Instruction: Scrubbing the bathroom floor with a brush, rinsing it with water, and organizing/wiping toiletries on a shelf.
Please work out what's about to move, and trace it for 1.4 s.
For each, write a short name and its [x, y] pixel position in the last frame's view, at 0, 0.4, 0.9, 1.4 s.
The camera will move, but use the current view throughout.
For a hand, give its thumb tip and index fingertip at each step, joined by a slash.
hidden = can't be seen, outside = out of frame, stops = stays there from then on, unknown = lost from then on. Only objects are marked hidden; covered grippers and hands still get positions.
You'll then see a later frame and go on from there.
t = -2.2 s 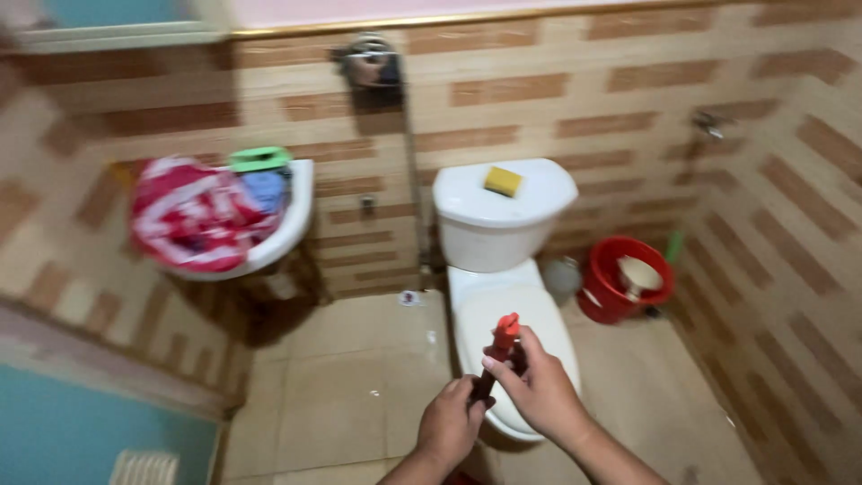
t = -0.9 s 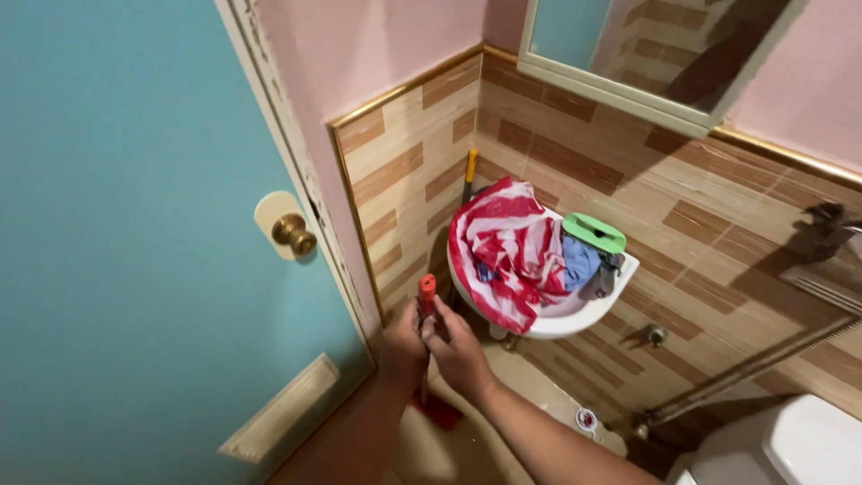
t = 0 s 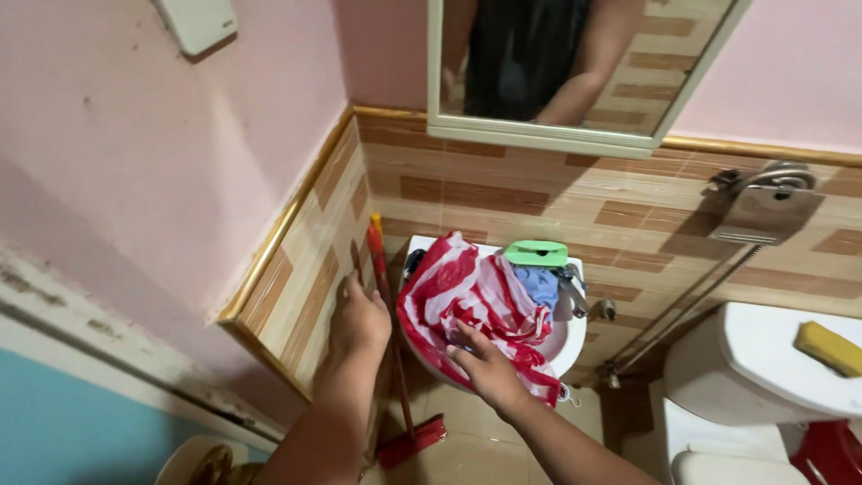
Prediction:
left hand: [377, 292]/[353, 271] [429, 316]/[405, 301] [547, 321]/[536, 303] [742, 333]/[724, 319]
right hand: [451, 349]/[458, 321] [505, 338]/[504, 318] [657, 351]/[637, 332] outside

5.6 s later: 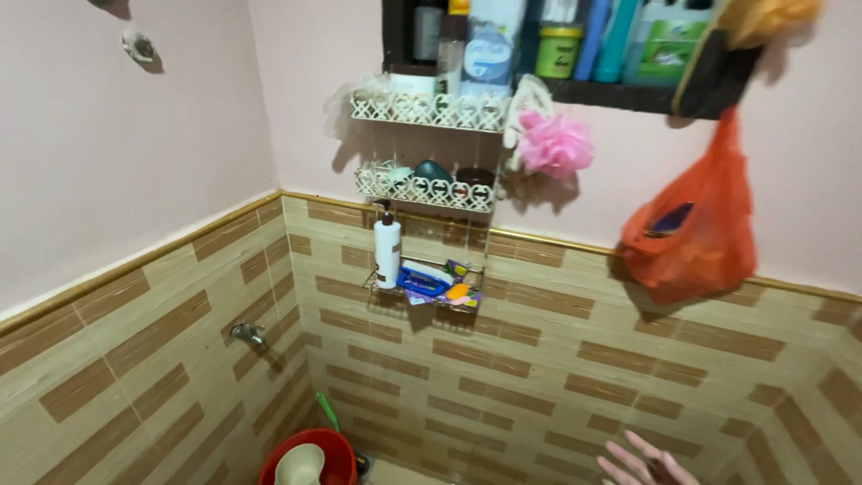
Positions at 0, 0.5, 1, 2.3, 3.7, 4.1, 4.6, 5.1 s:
yellow and green sponge: hidden hidden [303, 454] [609, 137] [486, 130] [439, 189] [454, 164] [482, 182]
large clear pump bottle with blue label: [490, 57] [490, 57] [490, 57] [486, 49] [445, 173] [426, 246] [442, 249] [462, 243]
right hand: [668, 447]/[623, 433] [549, 410]/[524, 407] [444, 401]/[435, 383] [614, 144]/[615, 114] [461, 158]/[506, 103] [425, 221]/[439, 166] [455, 168]/[450, 144] [462, 212]/[484, 160]

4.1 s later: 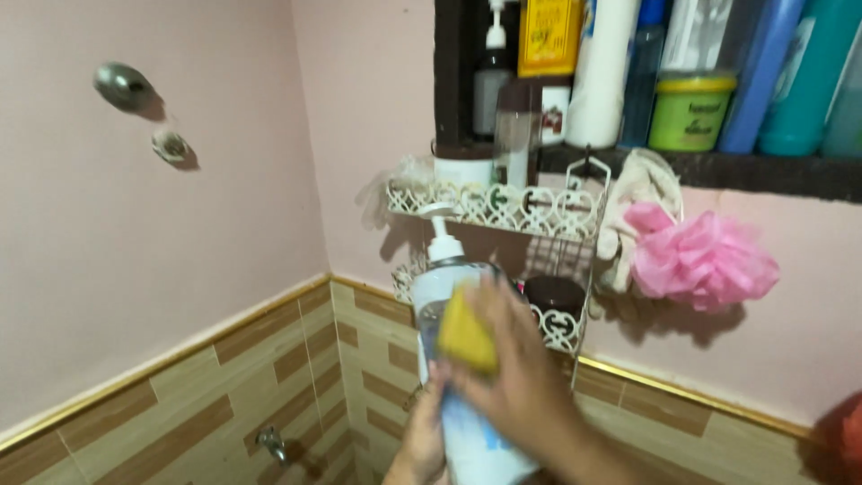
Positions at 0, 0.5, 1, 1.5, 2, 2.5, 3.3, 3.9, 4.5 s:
yellow and green sponge: [469, 330] [494, 293] [538, 334] [527, 408] [502, 446] [500, 392] [479, 369] [471, 415] [395, 420]
large clear pump bottle with blue label: [465, 370] [481, 383] [513, 384] [499, 433] [449, 428] [458, 429] [462, 462] [421, 470] outside
left hand: [427, 365]/[472, 354] [431, 370]/[500, 373] [469, 366]/[526, 367] [457, 413]/[516, 411] [381, 436]/[452, 395] [439, 418]/[446, 392] [425, 433]/[453, 411] outside/[416, 427] outside/[415, 442]
right hand: [443, 379]/[470, 293] [496, 299]/[490, 260] [501, 379]/[544, 299] [488, 445]/[516, 370] outside/[503, 400] [478, 411]/[529, 336] [456, 379]/[499, 311] [445, 435]/[475, 369] [389, 460]/[399, 385]

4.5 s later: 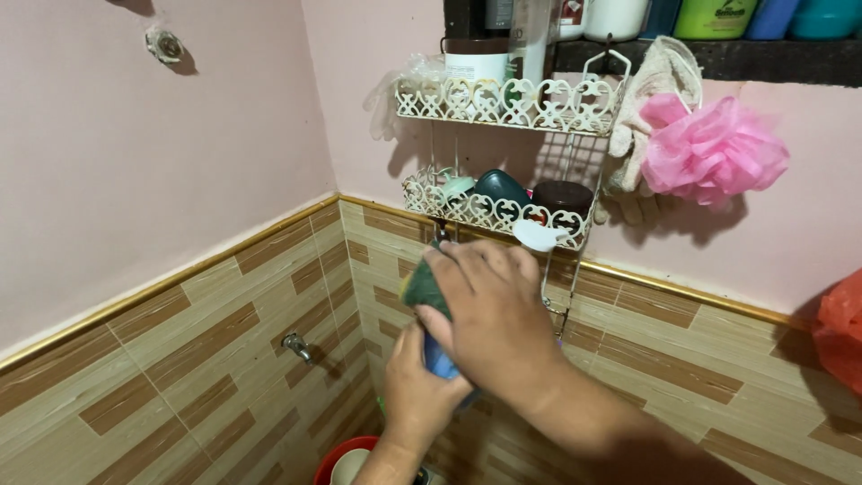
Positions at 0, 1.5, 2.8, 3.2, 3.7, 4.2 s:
yellow and green sponge: [426, 287] [477, 344] [466, 296] [378, 289] [467, 344] [412, 266]
large clear pump bottle with blue label: [447, 353] [437, 340] [417, 312] [361, 274] [412, 327] [399, 325]
left hand: [484, 364]/[439, 318] [399, 322]/[442, 302] [384, 328]/[444, 306] [367, 322]/[407, 291] [362, 327]/[417, 311] [395, 338]/[386, 302]
right hand: [421, 322]/[429, 255] [459, 393]/[475, 319] [444, 319]/[461, 255] [357, 340]/[357, 271] [450, 381]/[457, 331] [396, 290]/[406, 232]

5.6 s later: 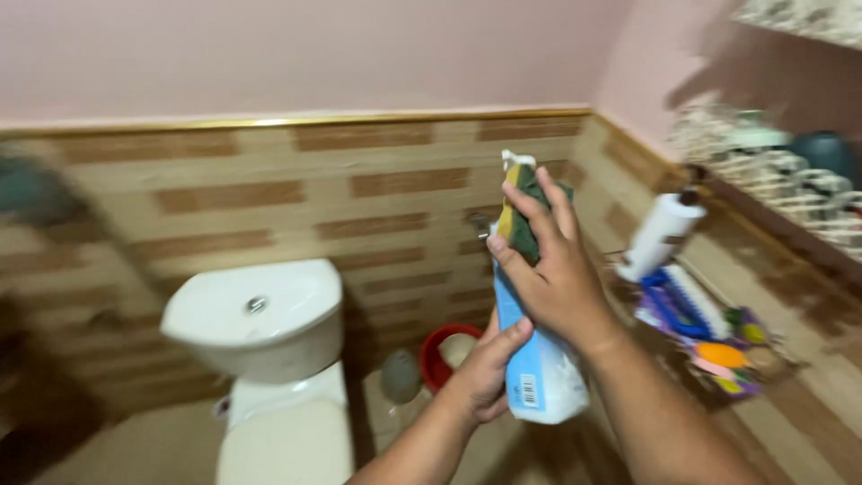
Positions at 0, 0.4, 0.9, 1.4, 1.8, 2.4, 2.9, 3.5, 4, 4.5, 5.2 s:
yellow and green sponge: [528, 213] [437, 339] [350, 348] [294, 323] [293, 315] [311, 304] [375, 317] [538, 329] [701, 341] [830, 438] [687, 322]
large clear pump bottle with blue label: [535, 330] [372, 298] [287, 287] [194, 287] [187, 271] [187, 280] [198, 273] stops
white shampoo bottle with brown pump: [660, 236] [660, 236] [660, 236] [660, 236] [660, 236] [660, 236] [660, 236] [660, 236] [660, 236] [687, 214] [623, 236]
left hand: [526, 321]/[528, 282] [354, 296]/[382, 277] [299, 301]/[238, 270] [207, 287]/[143, 274] [206, 281]/[150, 266] [213, 300]/[139, 274] [217, 321]/[152, 310] [363, 306]/[348, 303] [597, 236]/[591, 218] [698, 243]/[667, 200] [621, 269]/[610, 217]
right hand: [493, 249]/[505, 192] [411, 367]/[426, 321] [348, 325]/[333, 324] [299, 305]/[295, 309] [298, 298]/[300, 295] [315, 296]/[321, 291] [383, 309]/[382, 308] [538, 323]/[553, 322] [756, 360]/[759, 340] outside [689, 347]/[715, 308]

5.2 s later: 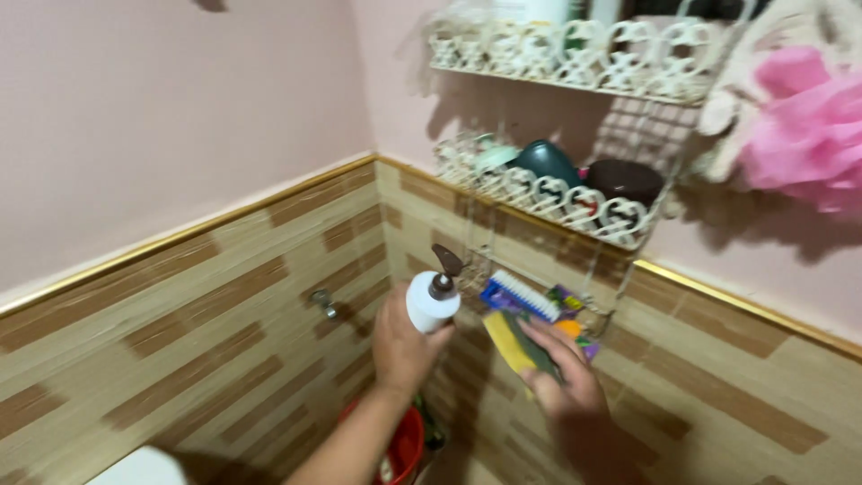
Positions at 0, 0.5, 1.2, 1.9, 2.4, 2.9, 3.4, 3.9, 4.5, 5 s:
yellow and green sponge: [521, 346] [412, 389] [391, 391] [354, 420] [332, 459] [378, 466] outside [376, 360] [403, 471] [382, 459]
white shampoo bottle with brown pump: [430, 304] [330, 387] [313, 430] [299, 425] [300, 446] [337, 408] [318, 427] [335, 471] [369, 430] [334, 440]
left hand: [449, 325]/[413, 284] [368, 395]/[317, 355] [362, 438]/[327, 378] [309, 380]/[304, 354] [252, 380]/[323, 365] [341, 395]/[355, 370] [291, 408]/[361, 391] [310, 414]/[387, 424] [350, 410]/[376, 378] [313, 401]/[374, 401]
right hand: [533, 372]/[535, 321] [413, 430]/[388, 376] [406, 422]/[366, 382] [363, 476]/[351, 416] outside/[327, 454] outside/[356, 445] outside [362, 394]/[382, 323] outside/[397, 438] outside/[383, 429]

